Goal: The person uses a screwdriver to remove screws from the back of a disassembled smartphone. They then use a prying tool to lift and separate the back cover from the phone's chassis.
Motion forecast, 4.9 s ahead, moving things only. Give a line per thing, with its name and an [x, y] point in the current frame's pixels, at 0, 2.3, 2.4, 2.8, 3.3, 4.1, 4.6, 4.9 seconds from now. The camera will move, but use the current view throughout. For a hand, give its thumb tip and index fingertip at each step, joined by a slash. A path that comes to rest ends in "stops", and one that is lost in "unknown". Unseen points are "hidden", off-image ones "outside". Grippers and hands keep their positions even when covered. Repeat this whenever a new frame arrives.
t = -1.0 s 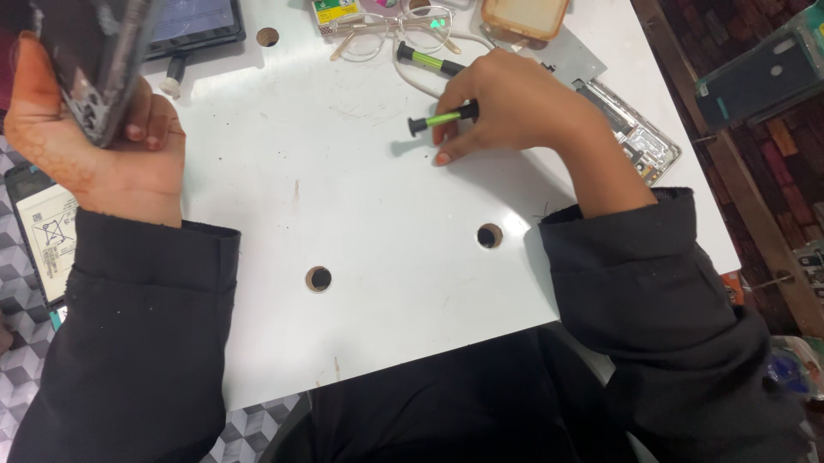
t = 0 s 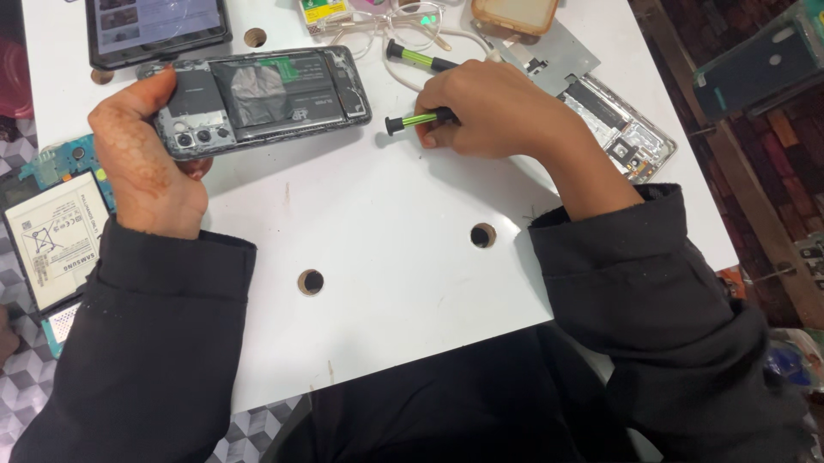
black smartphone with exposed internals: [257, 100] [392, 163] stops
green and black precision screwdriver: [430, 118] hidden hidden [351, 161] [344, 169] [360, 134] [363, 123] [401, 91]
left hand: [153, 75]/[169, 81] [312, 143]/[283, 171] [324, 144]/[298, 161] [327, 134]/[334, 120] [322, 159]/[328, 143] [181, 135]/[184, 124] [196, 142]/[196, 127] [117, 102]/[114, 90]

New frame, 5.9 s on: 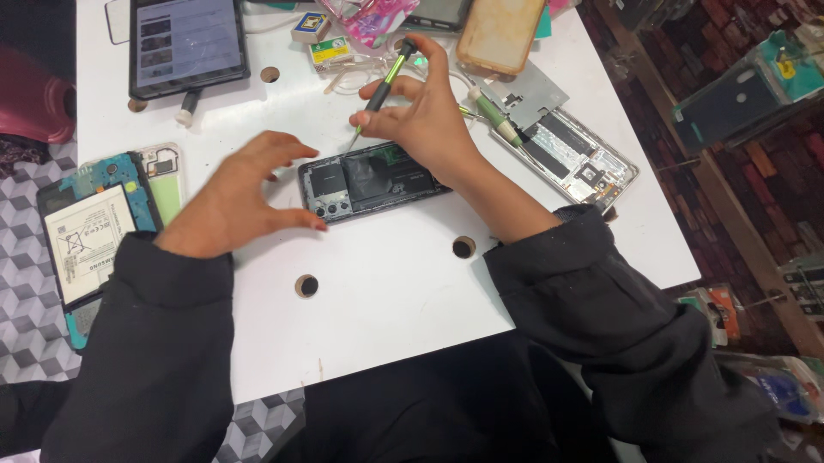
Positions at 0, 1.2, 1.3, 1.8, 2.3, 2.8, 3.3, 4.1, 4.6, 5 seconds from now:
black smartphone with exposed internals: [376, 179] [360, 181] stops
green and black precision screwdriver: [381, 94] [337, 136] [335, 139] [322, 157] [323, 156] [327, 152] [326, 152] [325, 155] [322, 148] [329, 152]
left hand: [321, 225]/[314, 157] [336, 242]/[326, 168] [337, 242]/[326, 168] [337, 244]/[322, 168] [337, 244]/[328, 181] [339, 244]/[338, 189] [341, 243]/[340, 187] [343, 242]/[337, 190] stops
right hand: [362, 113]/[405, 34] [336, 174]/[332, 77] [331, 176]/[323, 85] [334, 165]/[305, 115] [339, 165]/[309, 118] [331, 171]/[317, 113] [328, 172]/[307, 113] [344, 172]/[314, 111] [337, 165]/[314, 101] [346, 170]/[310, 108]

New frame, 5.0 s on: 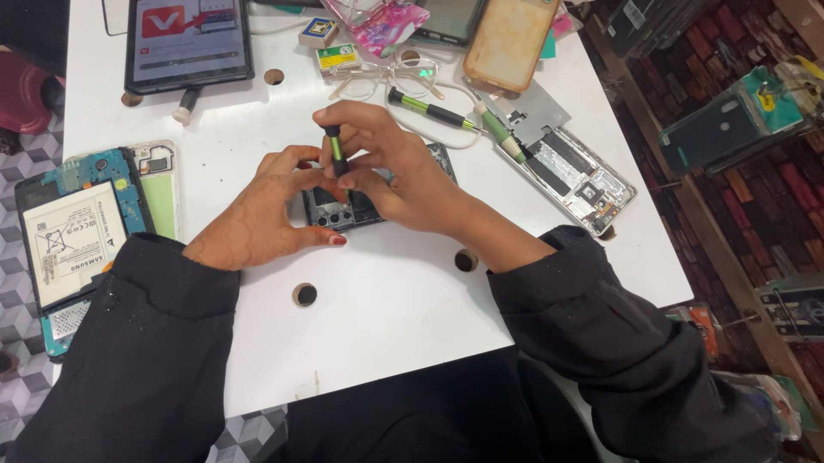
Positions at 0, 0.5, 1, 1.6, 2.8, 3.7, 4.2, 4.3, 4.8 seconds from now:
left hand: [342, 248]/[339, 200] [344, 241]/[339, 202] [346, 241]/[340, 202] [341, 239]/[337, 199] [349, 217]/[348, 188] [356, 225]/[346, 194] [362, 239]/[346, 196] stops
right hand: [352, 176]/[324, 115] [357, 175]/[339, 115] [356, 175]/[338, 117] [343, 176]/[324, 130] [343, 180]/[322, 135] [354, 177]/[321, 131] [351, 176]/[333, 127] stops

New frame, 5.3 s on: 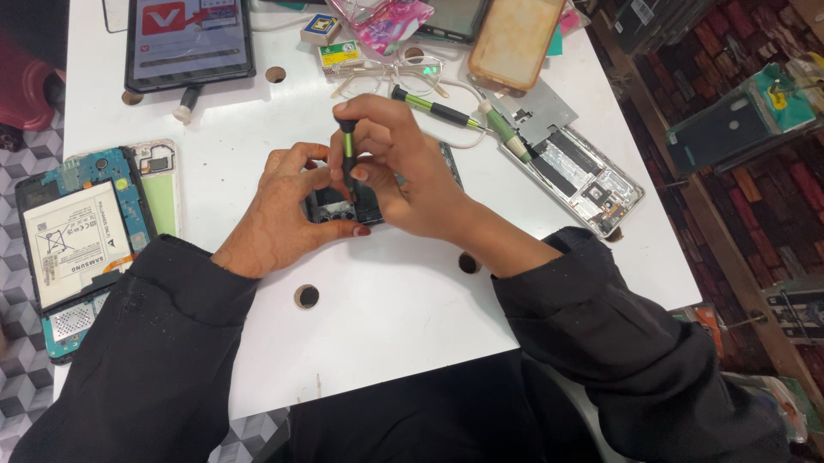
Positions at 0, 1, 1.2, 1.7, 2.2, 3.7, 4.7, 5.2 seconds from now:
green and black precision screwdriver: [349, 157] [371, 123] [368, 124] [365, 126] [388, 112] [384, 121] [360, 143] [354, 148]
left hand: [362, 238]/[346, 201] [364, 241]/[353, 219] [366, 241]/[354, 222] [366, 241]/[358, 215] [367, 241]/[356, 218] [361, 241]/[335, 195] [362, 234]/[342, 176] [364, 235]/[345, 178]
right hand: [368, 168]/[349, 114] [365, 139]/[376, 81] [360, 142]/[366, 85] [359, 145]/[360, 89] [390, 117]/[423, 51] [367, 162]/[407, 47] [362, 189]/[365, 86] [357, 193]/[351, 95]

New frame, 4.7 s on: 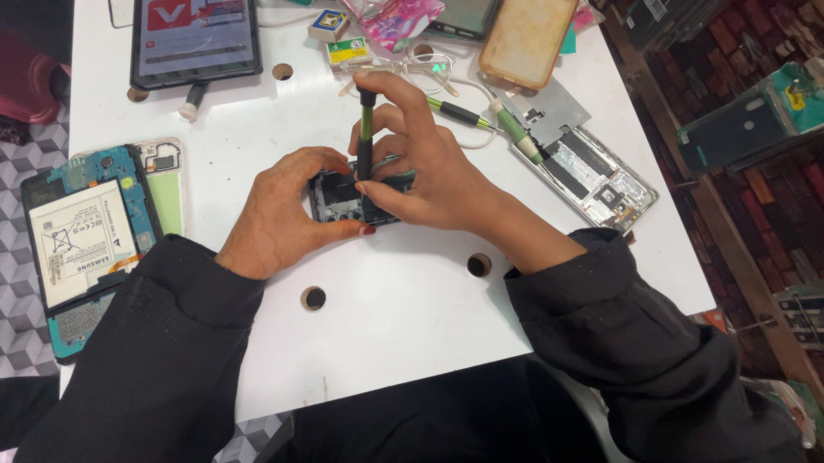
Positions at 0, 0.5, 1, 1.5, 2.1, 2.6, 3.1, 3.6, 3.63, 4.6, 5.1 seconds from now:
green and black precision screwdriver: [366, 141] [360, 147] [346, 165] [341, 171] [339, 173] [342, 165] stops
left hand: [367, 233]/[347, 174] [369, 234]/[349, 176] [368, 235]/[354, 190] [366, 237]/[358, 192] [369, 242]/[361, 193] [369, 238]/[360, 188] [369, 239]/[358, 193] [370, 237]/[359, 190] [370, 237]/[359, 190] [371, 238]/[353, 203] [372, 238]/[359, 194]
right hand: [368, 188]/[372, 83] [362, 192]/[357, 92] [356, 185]/[337, 133] [343, 191]/[330, 145] [335, 200]/[326, 149] [354, 179]/[337, 140] [350, 183]/[339, 141] [343, 186]/[344, 139] [343, 185]/[345, 138] [356, 177]/[341, 134] [353, 182]/[340, 135]

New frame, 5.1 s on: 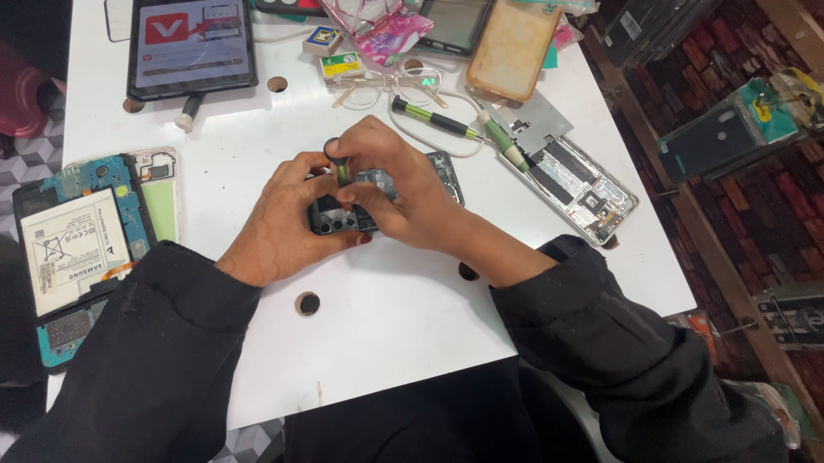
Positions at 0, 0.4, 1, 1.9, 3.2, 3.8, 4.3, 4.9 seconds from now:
right hand: [348, 188]/[337, 143] [341, 208]/[334, 151] [344, 205]/[337, 152] [338, 206]/[333, 154] [346, 196]/[332, 141] [354, 188]/[339, 134] [365, 184]/[351, 128] [369, 184]/[357, 129]

